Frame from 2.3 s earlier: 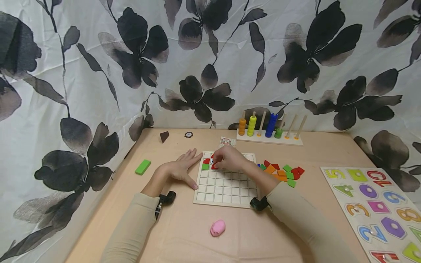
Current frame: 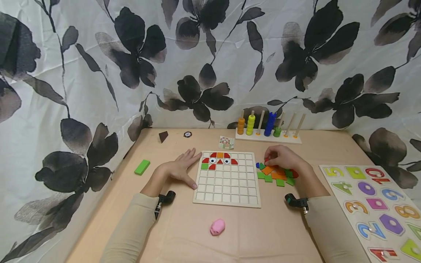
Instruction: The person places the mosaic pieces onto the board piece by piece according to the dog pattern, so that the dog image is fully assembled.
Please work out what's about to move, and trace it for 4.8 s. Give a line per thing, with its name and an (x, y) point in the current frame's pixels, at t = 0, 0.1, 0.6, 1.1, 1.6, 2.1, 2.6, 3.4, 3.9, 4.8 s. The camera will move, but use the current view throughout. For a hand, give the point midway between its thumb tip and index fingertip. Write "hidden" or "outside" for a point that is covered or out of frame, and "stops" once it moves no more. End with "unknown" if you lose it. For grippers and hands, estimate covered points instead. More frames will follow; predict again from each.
red quarter-circle tile: (266, 162) (266, 162) (250, 153) (228, 166) stops
green square tile: (286, 167) (286, 167) (286, 167) (286, 167) (286, 167) (286, 167) (286, 167) (286, 167) (285, 167) (239, 166)
right hand: (265, 162) (266, 162) (248, 156) (225, 169) (223, 169) (224, 169) (251, 149) (284, 166) (284, 167) (238, 164)

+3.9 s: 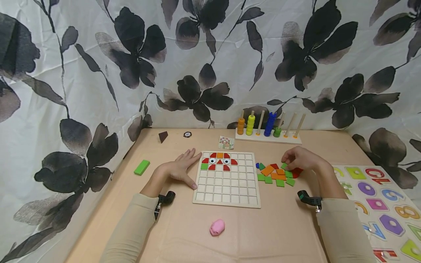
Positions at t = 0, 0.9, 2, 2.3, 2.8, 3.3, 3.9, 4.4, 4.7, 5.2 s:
green square tile: (285, 167) (239, 166) (233, 169) stops
red quarter-circle tile: (299, 170) (299, 170) (299, 170) (299, 170) (299, 170) (299, 169) (263, 149) (212, 167) (204, 171) (203, 173)
right hand: (284, 167) (238, 164) (233, 168) (252, 156) (297, 162) (298, 170) (262, 151) (213, 164) (203, 172) (200, 174)

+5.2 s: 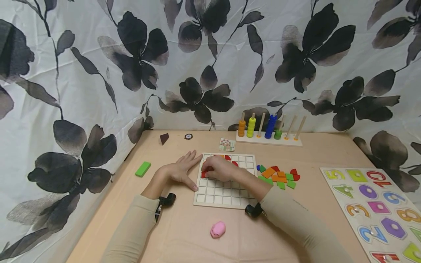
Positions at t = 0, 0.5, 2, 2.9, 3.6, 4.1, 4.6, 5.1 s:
red quarter-circle tile: (276, 168) (276, 168) (275, 168) (227, 164) (213, 175) stops
right hand: (202, 175) (202, 176) (275, 169) (225, 165) (209, 175) (209, 176) (236, 160) (271, 167)

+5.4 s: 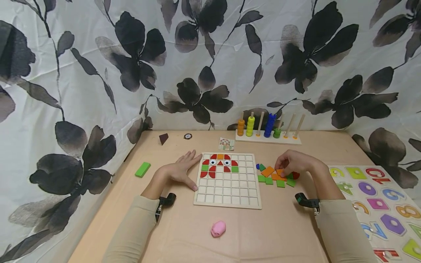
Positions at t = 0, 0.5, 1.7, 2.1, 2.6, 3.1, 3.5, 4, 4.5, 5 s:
orange square tile: (280, 172) (277, 168) (217, 175) (215, 180) stops
red quarter-circle tile: (292, 175) (292, 175) (292, 175) (292, 175) (292, 175) (292, 175) (292, 175) (292, 179) (279, 161) (241, 163)
right hand: (279, 174) (275, 167) (215, 174) (212, 180) (214, 179) (255, 161) (289, 172) (293, 180) (276, 163) (238, 165)

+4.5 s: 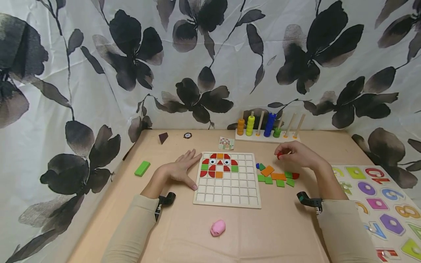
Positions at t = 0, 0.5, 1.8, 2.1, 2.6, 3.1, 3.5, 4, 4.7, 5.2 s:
red quarter-circle tile: (280, 155) (244, 157) (226, 174) stops
red quarter-circle tile: (295, 175) (295, 175) (295, 175) (295, 175) (295, 175) (296, 174) (295, 169) (274, 155) (235, 173) (234, 175)
right hand: (277, 157) (241, 159) (225, 175) (240, 160) (285, 164) (294, 176) (295, 169) (275, 156) (234, 175) (233, 178)

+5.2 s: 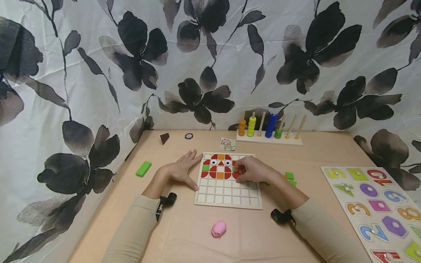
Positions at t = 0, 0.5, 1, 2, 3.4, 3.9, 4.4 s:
green square tile: (289, 175) (289, 175) (289, 175) (291, 172) (219, 181) stops
right hand: (235, 178) (236, 175) (268, 158) (289, 172) (217, 182) (217, 185) (244, 160)

